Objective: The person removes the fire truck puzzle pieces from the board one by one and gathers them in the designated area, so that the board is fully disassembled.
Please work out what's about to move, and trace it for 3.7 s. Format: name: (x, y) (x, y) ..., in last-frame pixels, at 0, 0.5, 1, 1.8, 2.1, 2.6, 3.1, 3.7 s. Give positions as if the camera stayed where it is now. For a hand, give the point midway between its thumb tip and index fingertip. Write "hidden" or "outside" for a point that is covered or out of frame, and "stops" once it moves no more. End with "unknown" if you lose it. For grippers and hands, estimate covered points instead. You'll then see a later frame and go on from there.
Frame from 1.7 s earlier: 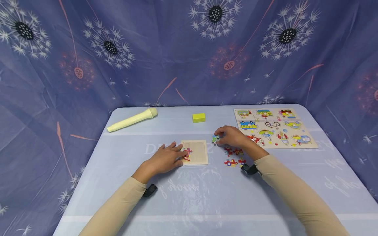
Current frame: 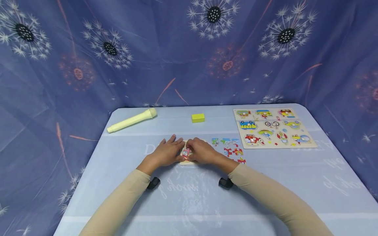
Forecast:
pink and red puzzle piece: (187, 151) (190, 151) (215, 149) (217, 150) stops
right hand: (188, 156) (190, 153) (217, 149) (201, 153) (187, 160) (186, 160) (185, 159) (189, 158)

